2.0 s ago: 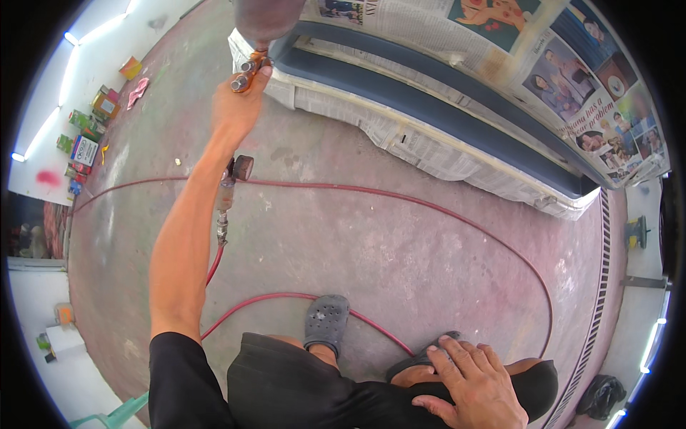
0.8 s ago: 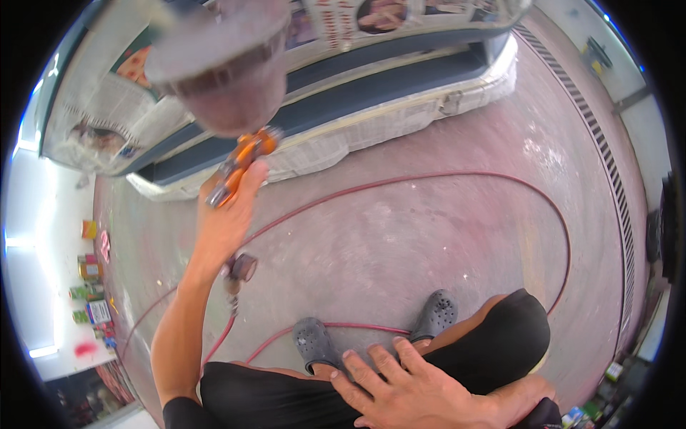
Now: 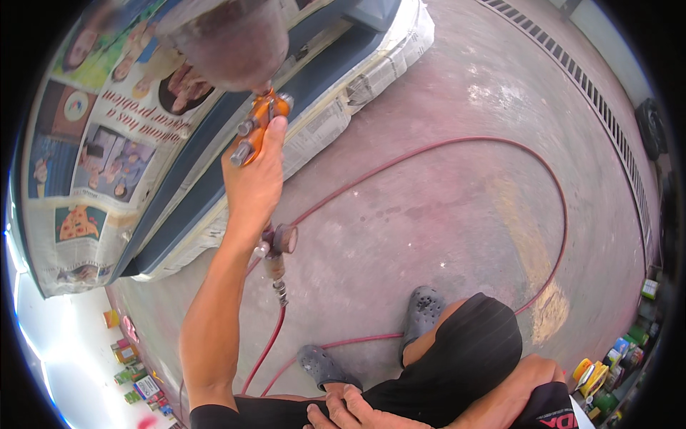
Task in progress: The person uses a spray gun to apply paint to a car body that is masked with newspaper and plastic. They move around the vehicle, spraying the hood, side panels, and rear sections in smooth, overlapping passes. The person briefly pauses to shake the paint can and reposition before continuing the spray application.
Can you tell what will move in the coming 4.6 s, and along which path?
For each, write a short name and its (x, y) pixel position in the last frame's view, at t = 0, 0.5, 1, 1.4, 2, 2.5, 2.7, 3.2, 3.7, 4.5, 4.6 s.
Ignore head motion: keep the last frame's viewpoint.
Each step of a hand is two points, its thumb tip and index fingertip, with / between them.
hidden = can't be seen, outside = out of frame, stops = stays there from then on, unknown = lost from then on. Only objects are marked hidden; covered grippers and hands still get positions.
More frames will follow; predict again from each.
orange spray gun with paint cup: (265, 109) (320, 64) (312, 107) (197, 248) (148, 308) (138, 324) (130, 330) (138, 320) (113, 310) (99, 308) (99, 306)
red air hose: (269, 345) (314, 316) (296, 334) (242, 389) (227, 401) (209, 397) (204, 392) (197, 421) (167, 359) (163, 381) (163, 379)
left hand: (282, 116)/(280, 130) (342, 73)/(335, 76) (329, 117)/(326, 127) (206, 256)/(212, 253) (154, 311)/(160, 307) (138, 326)/(149, 321) (131, 329)/(142, 326) (136, 324)/(149, 321) (112, 311)/(123, 308) (97, 303)/(108, 302) (96, 303)/(105, 300)
right hand: outside/(313, 422) outside/(320, 417) outside/(318, 425) outside/(301, 412) (313, 423)/(281, 398) (268, 383)/(245, 352) (231, 385)/(207, 358) (165, 400)/(135, 371) (157, 406)/(137, 382) (148, 401)/(144, 389) (148, 401)/(144, 389)

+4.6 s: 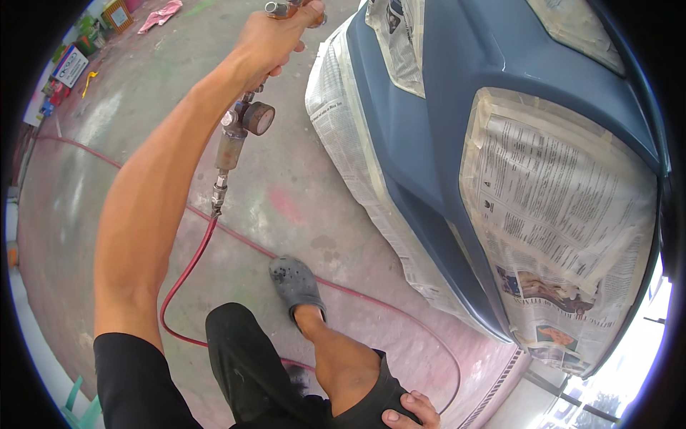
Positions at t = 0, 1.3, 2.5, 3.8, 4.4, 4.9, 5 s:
orange spray gun with paint cup: (301, 8) (343, 145) (341, 220) outside outside hidden hidden
red air hose: (180, 277) (194, 345) (156, 298) (158, 254) (156, 281) (57, 311) (50, 313)
left hand: (324, 7)/(311, 29) (350, 164)/(341, 168) (330, 225)/(330, 218) outside/(282, 28) outside/(301, 18) unknown
right hand: outside outside outside outside/(361, 424) outside (307, 427)/(320, 391) (310, 418)/(330, 382)

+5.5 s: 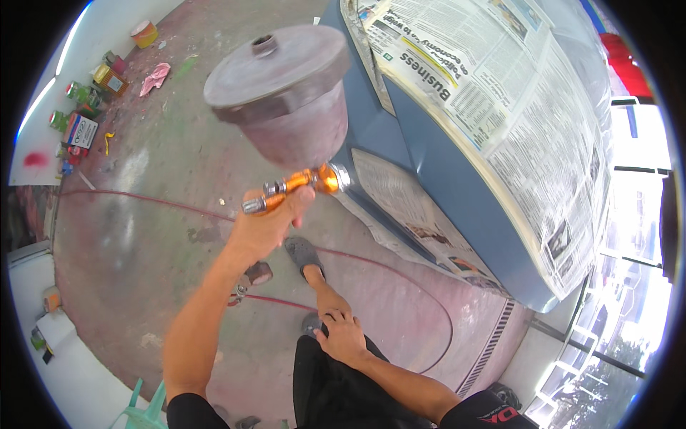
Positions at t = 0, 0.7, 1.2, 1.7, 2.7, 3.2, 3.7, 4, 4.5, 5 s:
orange spray gun with paint cup: (314, 179) (276, 177) (284, 249) (416, 251) (422, 223) (401, 282) (284, 162) (274, 153) (315, 124) (240, 67)
red air hose: (273, 300) (265, 282) (177, 174) (200, 273) (220, 262) (217, 246) (359, 194) (203, 241) (180, 240) (187, 146)
left hand: (309, 190)/(311, 194) (285, 190)/(294, 195) (289, 273)/(286, 253) (386, 286)/(386, 250) (395, 266)/(395, 233) (382, 316)/(393, 268) (289, 169)/(297, 180) (288, 164)/(290, 181) (313, 135)/(314, 151) (242, 65)/(249, 85)
right hand: (319, 331)/(325, 317) (316, 342)/(320, 329) (308, 333)/(312, 323) (343, 350)/(345, 342) (359, 349)/(361, 341) (359, 349)/(361, 341) (362, 344)/(365, 340) (366, 332)/(368, 328) (369, 320)/(372, 318) (281, 291)/(299, 310)

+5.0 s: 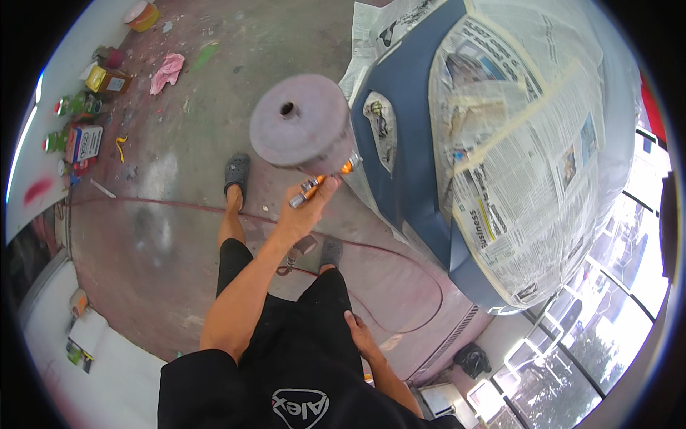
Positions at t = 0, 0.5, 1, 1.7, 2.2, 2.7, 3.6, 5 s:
orange spray gun with paint cup: (327, 169) (247, 133) (184, 28) hidden hidden outside (365, 78) (412, 207)
red air hose: (305, 271) (278, 228) (239, 264) (136, 186) outside outside (321, 18) (328, 54)
left hand: (336, 180)/(336, 188) (249, 141)/(264, 145) (166, 34)/(186, 57) unknown
right hand: (347, 314)/(351, 316) (270, 313)/(294, 320) (187, 270)/(198, 266) (128, 216)/(143, 214) unknown

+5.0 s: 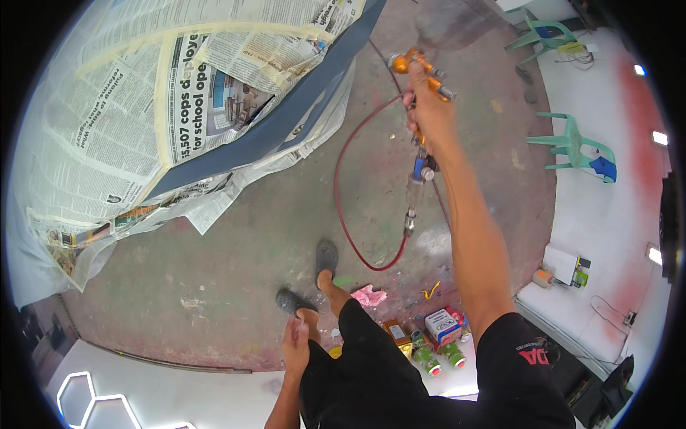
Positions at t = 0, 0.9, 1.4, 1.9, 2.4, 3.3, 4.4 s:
orange spray gun with paint cup: (416, 62) (310, 245) (211, 274) (165, 261) (173, 259) (161, 263) (146, 256)
red air hose: (341, 214) (286, 290) (211, 341) (163, 304) (165, 298) (163, 306) (151, 300)
left hand: (303, 327)/(294, 318) (317, 412)/(313, 412) (275, 365)/(251, 355) (247, 361)/(230, 351) stops
right hand: (414, 64)/(406, 87) (303, 263)/(303, 252) (206, 293)/(216, 283) (160, 273)/(174, 268) (169, 273)/(178, 268) (158, 279)/(170, 276) (143, 269)/(156, 262)

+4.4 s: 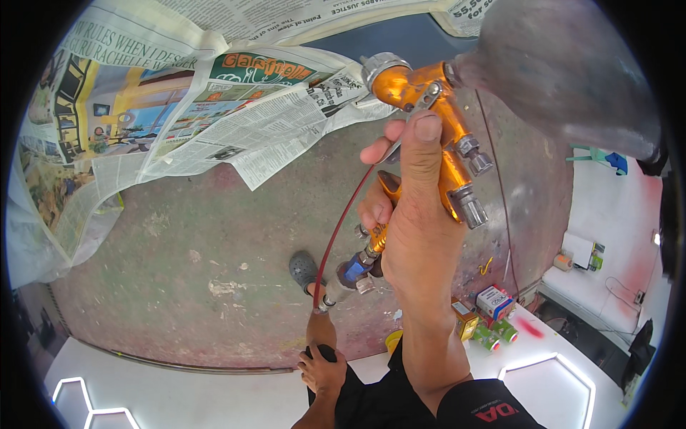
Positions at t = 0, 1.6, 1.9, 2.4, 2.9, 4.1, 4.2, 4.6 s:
orange spray gun with paint cup: (427, 88) (421, 76) (442, 80) (367, 95) (433, 81) (373, 141) (401, 166) (419, 187)
red air hose: (336, 231) (335, 218) (319, 211) (315, 247) (330, 214) (322, 251) (330, 234) (359, 234)
right hand: (425, 109)/(393, 127) (420, 91)/(387, 121) (438, 90)/(403, 114) (364, 116)/(340, 140) (428, 98)/(394, 121) (381, 166)/(349, 170) (396, 191)/(363, 182) (417, 206)/(390, 194)

